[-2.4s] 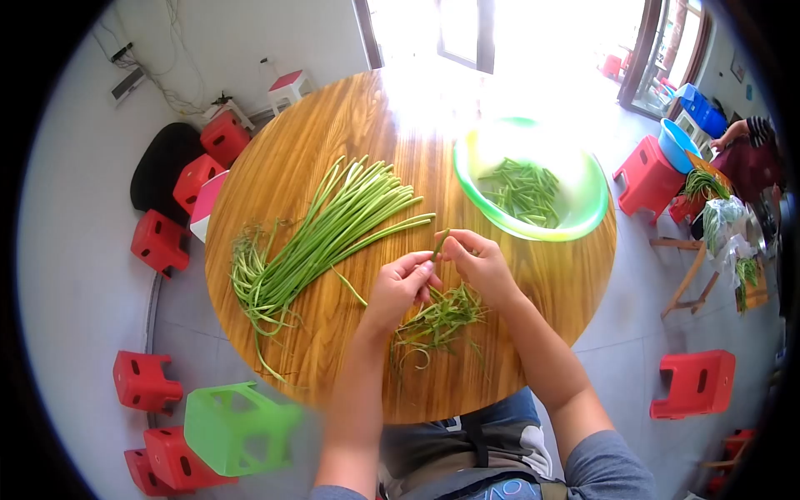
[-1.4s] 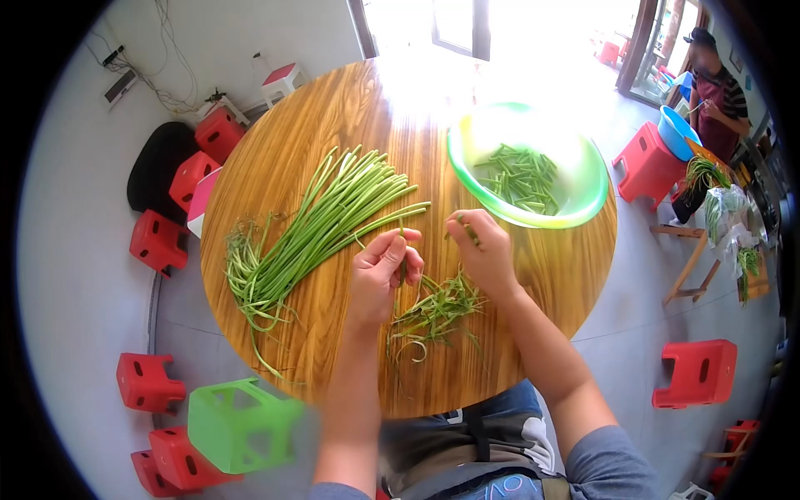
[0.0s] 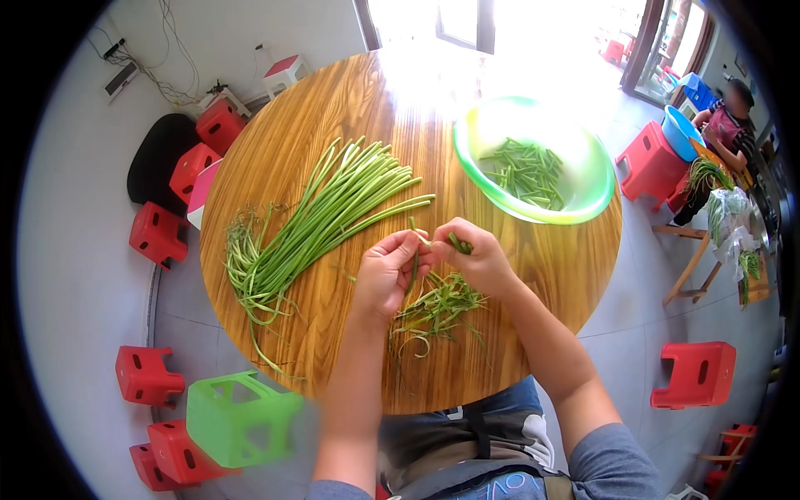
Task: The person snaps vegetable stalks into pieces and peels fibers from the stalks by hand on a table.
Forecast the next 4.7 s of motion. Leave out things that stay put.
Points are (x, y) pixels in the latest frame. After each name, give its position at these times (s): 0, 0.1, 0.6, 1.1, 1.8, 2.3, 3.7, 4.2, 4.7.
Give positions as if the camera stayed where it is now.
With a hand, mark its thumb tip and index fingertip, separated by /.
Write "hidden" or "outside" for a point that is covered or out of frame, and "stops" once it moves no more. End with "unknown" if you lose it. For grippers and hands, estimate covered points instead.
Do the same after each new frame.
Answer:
green vegetable stalk: (415, 256) (402, 253) (374, 230) (430, 255) (428, 246) (420, 250) (419, 248) (370, 234) (398, 238)
handful of short green stalk pieces: (460, 244) (453, 256) (449, 267) (475, 234) (477, 238) hidden (463, 246) (448, 265) (456, 258)
left hand: (414, 236)/(425, 236) (390, 226)/(402, 223) (373, 226)/(377, 207) (436, 258)/(440, 252) (430, 249)/(436, 250) (423, 242)/(433, 246) (413, 231)/(423, 228) (357, 219)/(371, 210) (393, 229)/(404, 226)
right hand: (436, 248)/(438, 244) (429, 266)/(431, 261) (431, 281)/(436, 276) (450, 226)/(445, 226) (447, 233)/(442, 226) (435, 252)/(431, 238) (441, 242)/(447, 234) (426, 276)/(419, 264) (429, 258)/(433, 258)

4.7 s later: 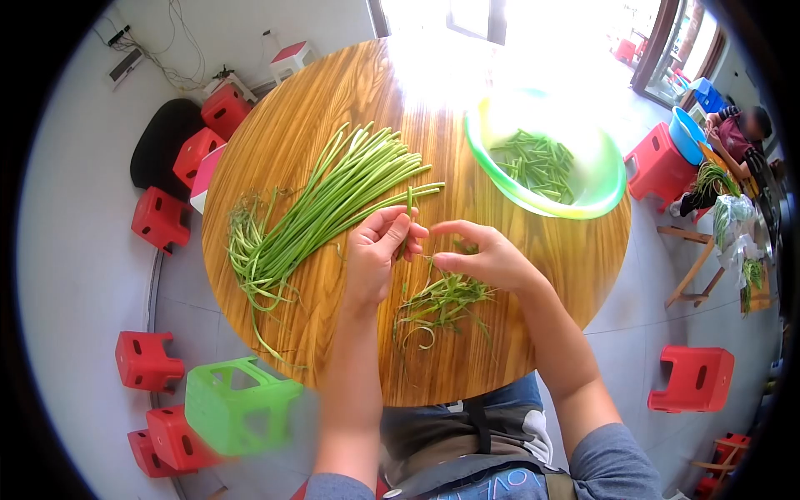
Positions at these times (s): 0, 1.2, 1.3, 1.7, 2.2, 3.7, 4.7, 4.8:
green vegetable stalk: (408, 225) (421, 237) (420, 235) (398, 233) (362, 228) (430, 242) (365, 249) (368, 251)
handful of short green stalk pieces: (466, 247) hidden hidden (495, 225) (499, 182) hidden hidden hidden
left hand: (402, 216)/(413, 213) (423, 232)/(435, 244) (416, 229)/(431, 242) (394, 229)/(412, 238) (348, 210)/(364, 209) (428, 237)/(438, 237) (341, 221)/(354, 212) (346, 223)/(360, 216)
right hand: (439, 247)/(443, 247) (446, 239)/(442, 228) (451, 232)/(451, 222) (472, 216)/(472, 217) (475, 179)/(478, 173) (438, 224)/(438, 216) (429, 289)/(423, 282) (430, 285)/(422, 276)

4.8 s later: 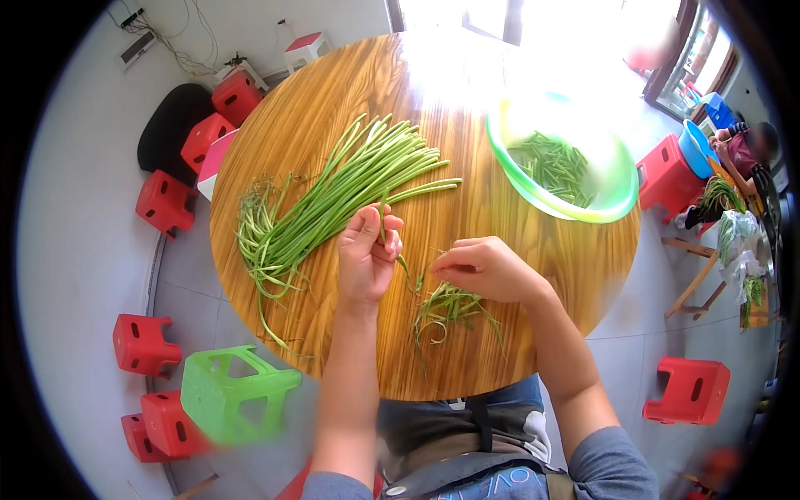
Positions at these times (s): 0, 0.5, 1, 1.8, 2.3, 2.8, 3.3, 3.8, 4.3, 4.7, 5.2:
green vegetable stalk: (388, 241) (397, 241) (409, 245) (451, 251) (436, 250) (401, 230) (449, 239) (439, 236) (396, 234) (419, 232) (453, 240)
left hand: (367, 211)/(381, 206) (378, 215)/(396, 213) (393, 216)/(411, 219) (448, 246)/(463, 253) (436, 234)/(449, 242) (390, 220)/(413, 212) (440, 239)/(457, 246) (436, 231)/(449, 233) (379, 217)/(397, 208) (416, 229)/(430, 218) (445, 245)/(457, 252)
right hand: (448, 278)/(441, 269) (452, 267)/(440, 262) (452, 243)/(447, 236) (469, 213)/(457, 217) (449, 240)/(446, 229) (476, 215)/(479, 203) (464, 222)/(462, 217) (454, 232)/(456, 224) (444, 277)/(449, 269) (455, 230)/(454, 231) (464, 218)/(461, 219)

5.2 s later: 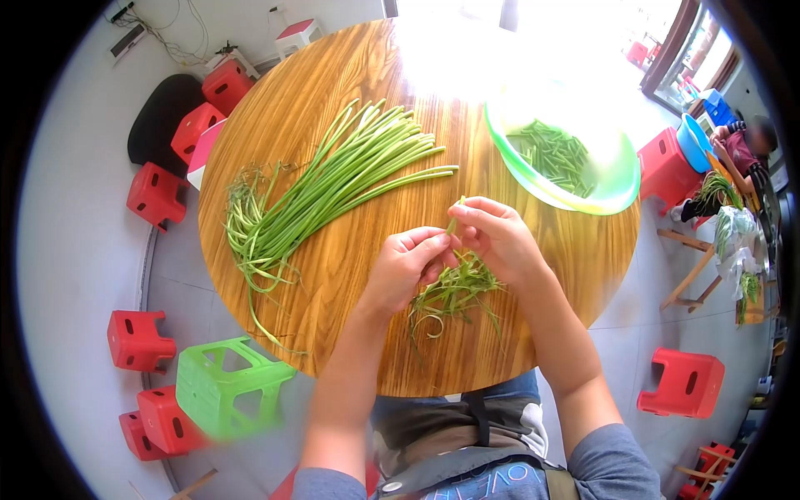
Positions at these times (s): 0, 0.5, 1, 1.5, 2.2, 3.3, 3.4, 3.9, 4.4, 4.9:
green vegetable stalk: (451, 231) (426, 243) (451, 237) (422, 235) (448, 239) hidden hidden hidden hidden hidden
long green vegetable stalk: hidden hidden hidden hidden hidden (331, 214) (331, 214) (317, 215) (423, 170) (444, 312)
left hand: (443, 237)/(455, 244) (425, 235)/(434, 250) (445, 240)/(453, 255) (418, 230)/(425, 243) (455, 259)/(455, 275) (420, 221)/(418, 213) (417, 221)/(415, 213) (396, 212)/(397, 206) (267, 220)/(274, 196) (351, 208)/(403, 217)
right hand: (463, 208)/(460, 210) (441, 242)/(436, 231) (466, 205)/(459, 216) (442, 232)/(440, 223) (451, 218)/(438, 214) (431, 190)/(433, 173) (430, 189)/(432, 171) (449, 162)/(449, 159) (668, 86)/(655, 83) (505, 169)/(491, 185)

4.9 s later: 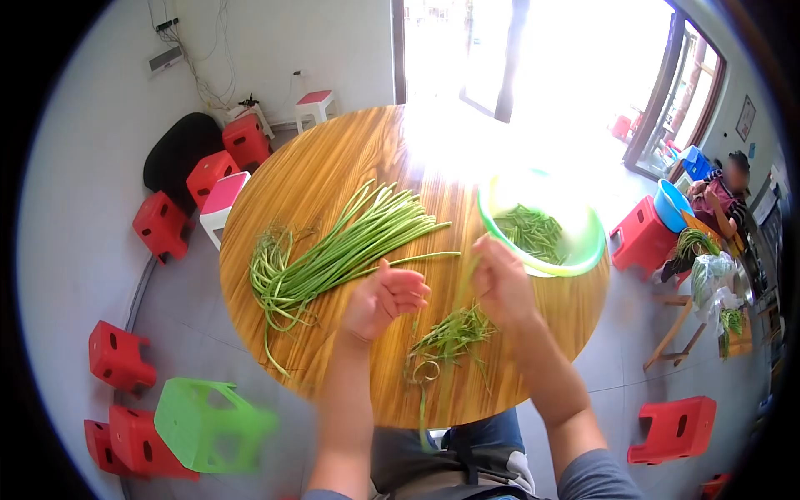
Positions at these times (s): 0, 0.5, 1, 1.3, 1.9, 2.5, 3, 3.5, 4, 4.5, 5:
long green vegetable stalk: (448, 327) (420, 328) (425, 337) (425, 335) (417, 337) (433, 338) (418, 343) (418, 335) (420, 331) (410, 333) (408, 333)
handful of short green stalk pieces: hidden hidden hidden hidden hidden hidden hidden hidden (477, 284) (458, 294) hidden
left hand: (379, 262)/(416, 272) (439, 287)/(451, 291) (443, 291)/(452, 300) (441, 290)/(452, 297) (421, 273)/(434, 272) (443, 292)/(455, 296) (433, 286)/(440, 298) (430, 284)/(441, 279) (426, 279)/(436, 275) (409, 274)/(418, 275) (401, 271)/(416, 269)
right hand: (489, 239)/(479, 250) (478, 252)/(454, 257) (460, 264)/(449, 272) (455, 268)/(447, 271) (464, 268)/(461, 262) (458, 266)/(453, 270) (439, 289)/(436, 281) (455, 270)/(453, 277) (468, 264)/(461, 270) (439, 298)/(439, 291) (452, 278)/(443, 279)

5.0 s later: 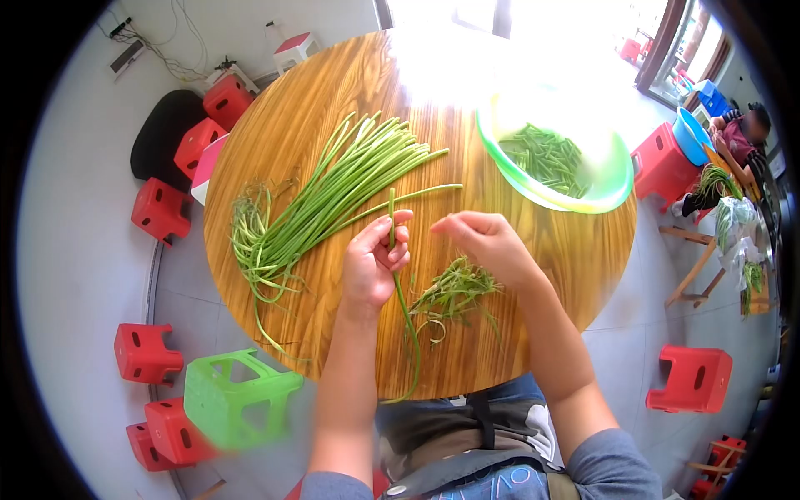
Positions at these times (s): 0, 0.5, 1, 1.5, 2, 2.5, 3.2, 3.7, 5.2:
long green vegetable stalk: (401, 295) (425, 300) (409, 305) (412, 305) (410, 299) (420, 299) (409, 292) (417, 300) (423, 302)
handful of short green stalk pieces: hidden hidden hidden hidden (482, 234) (482, 220) (454, 265) hidden (469, 215)
left hand: (385, 220)/(404, 215) (438, 243)/(453, 248) (422, 238)/(432, 250) (419, 230)/(441, 232) (419, 230)/(436, 229) (428, 240)/(441, 249) (363, 214)/(379, 207) (411, 224)/(428, 235) (429, 235)/(444, 233)
right hand: (448, 225)/(438, 226) (453, 211)/(450, 220) (431, 250)/(428, 239) (453, 215)/(452, 217) (476, 202)/(466, 207) (454, 215)/(455, 212) (433, 284)/(423, 274) (438, 225)/(431, 219) (448, 219)/(445, 218)

